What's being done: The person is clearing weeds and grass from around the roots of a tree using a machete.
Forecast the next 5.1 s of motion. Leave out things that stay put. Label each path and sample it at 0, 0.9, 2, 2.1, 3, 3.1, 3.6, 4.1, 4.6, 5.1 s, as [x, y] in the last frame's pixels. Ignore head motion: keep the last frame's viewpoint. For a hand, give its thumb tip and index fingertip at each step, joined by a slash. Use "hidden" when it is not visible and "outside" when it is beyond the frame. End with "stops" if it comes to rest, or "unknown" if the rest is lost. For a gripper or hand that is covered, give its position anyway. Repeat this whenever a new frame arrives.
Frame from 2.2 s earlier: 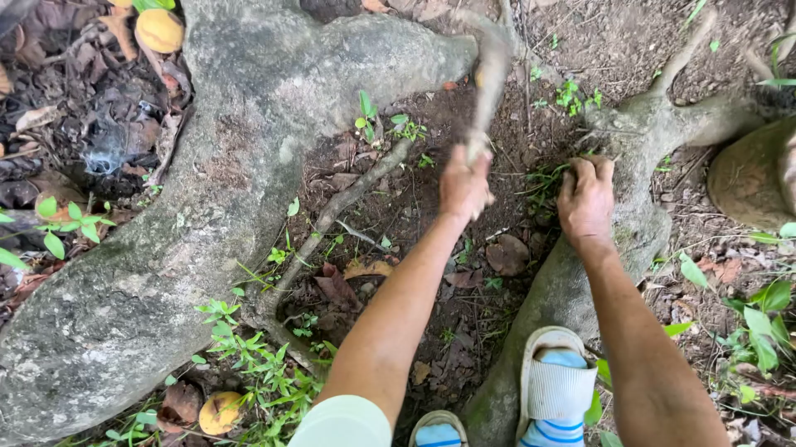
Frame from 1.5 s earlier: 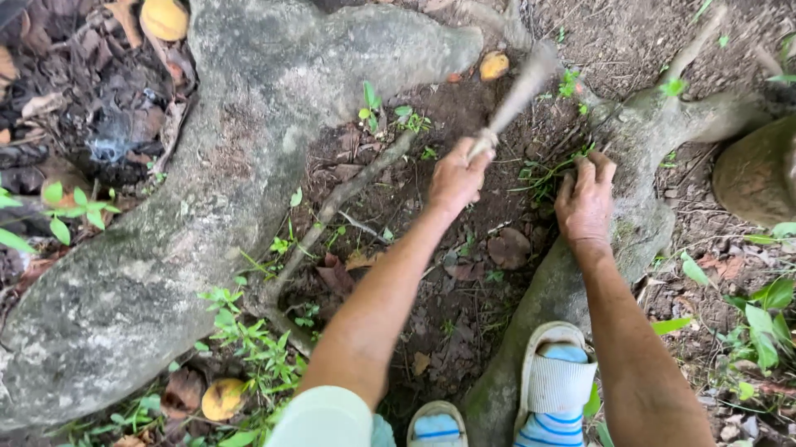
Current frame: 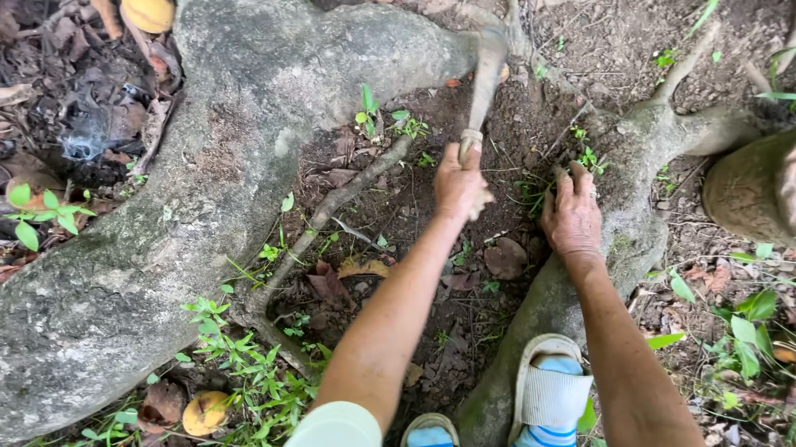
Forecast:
machete with pale handle: [481, 102] [468, 109] [527, 186] [504, 212] [361, 171] [342, 162] [340, 176] [355, 300] [325, 346] [306, 165]
left hand: [478, 148]/[477, 150] [482, 156]/[479, 156] [492, 233]/[491, 216] [456, 245]/[457, 236] [354, 218]/[349, 209] [331, 213]/[335, 204] [341, 227]/[348, 216] [322, 336]/[331, 327] [307, 403]/[303, 377] [294, 217]/[285, 195]
right hand: [549, 192]/[561, 164] [550, 193]/[560, 173] [574, 181]/[571, 167] [604, 189]/[613, 165] [509, 233]/[509, 222] [494, 242]/[495, 232] [461, 251]/[491, 204] [489, 267]/[479, 264] [454, 267]/[448, 259] [459, 289]/[451, 276]

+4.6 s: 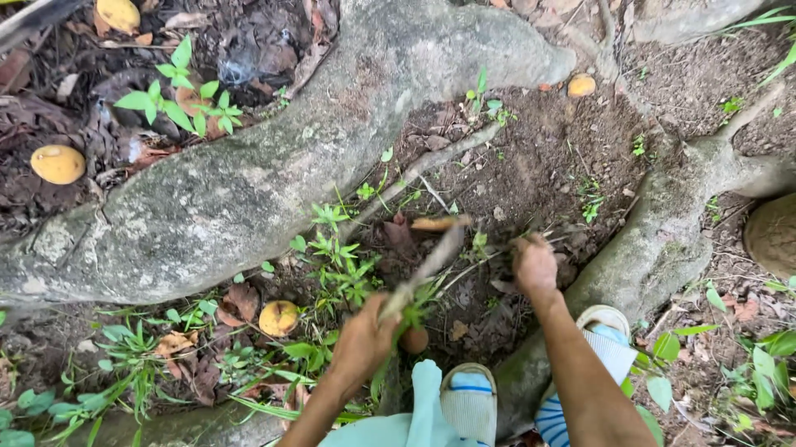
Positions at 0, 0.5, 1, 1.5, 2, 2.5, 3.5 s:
machete with pale handle: [420, 274] [446, 119] [272, 288] [261, 428] [289, 419] [316, 314] [354, 331]
bunch of narrow-leaved green weeds: [343, 267] [343, 267] [343, 267] [383, 283] [324, 284] [420, 270] [438, 257]
left hand: [398, 316]/[395, 297] [421, 161]/[419, 141] [242, 372]/[235, 351] outside outside/[266, 446] [306, 395]/[307, 358] [331, 402]/[337, 371]
right hand: [518, 251]/[513, 244] [520, 271]/[514, 257] [423, 330]/[415, 257] [433, 286]/[433, 275] [346, 282]/[352, 222] [422, 280]/[427, 273] [487, 280]/[482, 263]

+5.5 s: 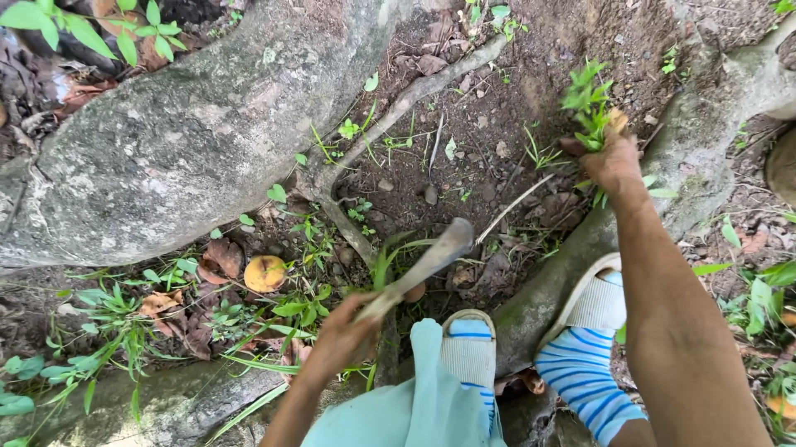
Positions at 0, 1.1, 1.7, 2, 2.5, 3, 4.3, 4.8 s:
machete with pale handle: [413, 276] [367, 268] [367, 223] [218, 264] [63, 218] [6, 201] [24, 218] [84, 199]
bunch of narrow-leaved green weeds: [588, 106] [489, 177] [409, 137] [413, 183] [340, 146] [287, 125] hidden hidden
long orange dry leaf: [616, 122] [517, 174] hidden hidden hidden hidden hidden hidden
left hand: [380, 320]/[384, 301] [341, 325]/[345, 303] [356, 274]/[358, 250] [188, 351]/[191, 307] outside/[18, 248] outside outside [15, 238]/[12, 228]
right hand: [604, 123]/[618, 119] [509, 215]/[507, 172] [419, 163]/[413, 137] [433, 193]/[411, 166] [375, 144]/[354, 122] [309, 132]/[282, 114] unknown

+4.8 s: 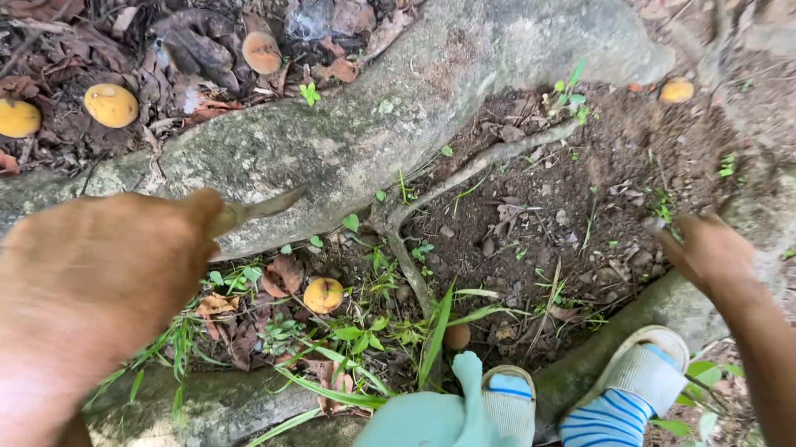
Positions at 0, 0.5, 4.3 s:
machete with pale handle: [249, 212] [182, 261] [303, 226]
left hand: [198, 237]/[189, 227] [103, 307]/[101, 281] [289, 291]/[288, 235]
right hand: [655, 234]/[682, 234] [543, 84]/[555, 84] [427, 130]/[387, 80]

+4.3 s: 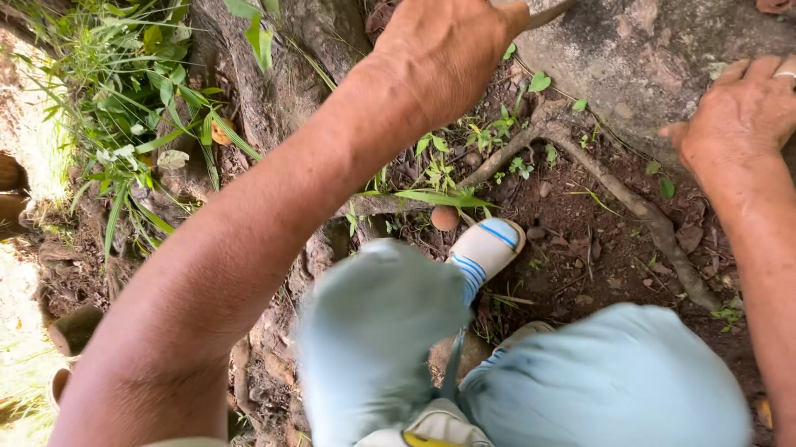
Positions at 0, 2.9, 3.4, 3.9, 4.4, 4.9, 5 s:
machete with pale handle: [537, 19] [290, 100] [301, 138] [298, 144] [304, 142] stops
small tuft of green weeds: [488, 134] [488, 134] [498, 112] [498, 119] [539, 154] [526, 164] [534, 171]
left hand: [465, 32]/[524, 6] [273, 125]/[281, 117] [292, 174]/[288, 165] [293, 173]/[295, 169] [301, 179]/[299, 176] [303, 178]/[299, 172] [303, 178]/[299, 169]
right hand: [673, 135]/[751, 62] [595, 107]/[628, 84] [485, 147]/[479, 133] [484, 133]/[480, 129] [537, 172]/[539, 165] [513, 181]/[525, 172] [538, 171]/[535, 171]

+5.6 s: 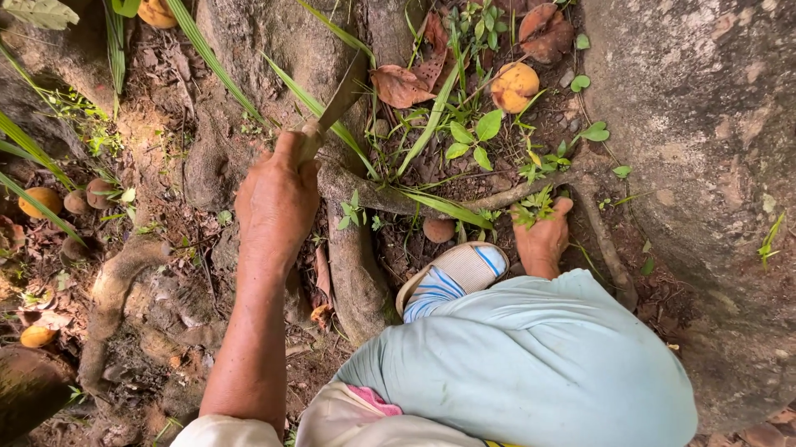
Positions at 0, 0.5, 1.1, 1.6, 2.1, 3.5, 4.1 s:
machete with pale handle: [327, 117] [330, 109] [313, 145] [341, 303] [358, 292] [323, 297] [327, 292]
small tuft of green weeds: [535, 206] [556, 212] [542, 200] [443, 240] [453, 249] [354, 229] [345, 211]
left hand: [311, 162]/[305, 142] [310, 156]/[305, 147] [297, 199]/[290, 177] [314, 345]/[316, 327] [333, 336]/[329, 318] [325, 323]/[318, 304] [321, 343]/[311, 311]
right hand: [518, 204]/[553, 201] [549, 208]/[546, 205] [542, 212]/[538, 206] [434, 243]/[429, 232] [444, 251]/[451, 242] [356, 212]/[351, 209] [360, 212]/[349, 213]

